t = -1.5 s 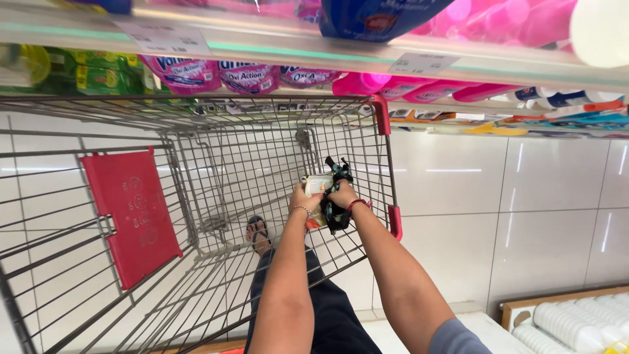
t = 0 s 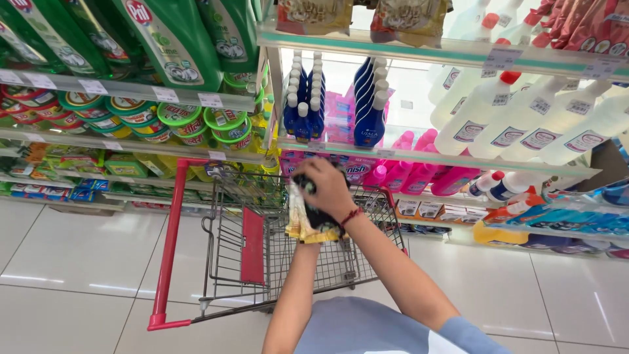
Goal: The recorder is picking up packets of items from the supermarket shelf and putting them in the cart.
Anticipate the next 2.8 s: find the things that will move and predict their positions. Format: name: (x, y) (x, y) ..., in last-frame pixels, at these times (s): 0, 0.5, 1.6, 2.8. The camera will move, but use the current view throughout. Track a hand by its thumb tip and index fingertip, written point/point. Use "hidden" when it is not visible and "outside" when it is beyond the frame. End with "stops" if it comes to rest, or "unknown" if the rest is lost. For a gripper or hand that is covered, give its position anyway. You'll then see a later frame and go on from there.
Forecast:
bunch of yellow and white packets: (304, 216) (314, 202) outside outside
black floral cloth bag: (318, 209) (345, 199) (381, 255) hidden
left hand: (298, 193)/(307, 179) (303, 185)/(325, 183) outside outside
right hand: (300, 190)/(295, 176) (334, 193)/(337, 179) outside outside

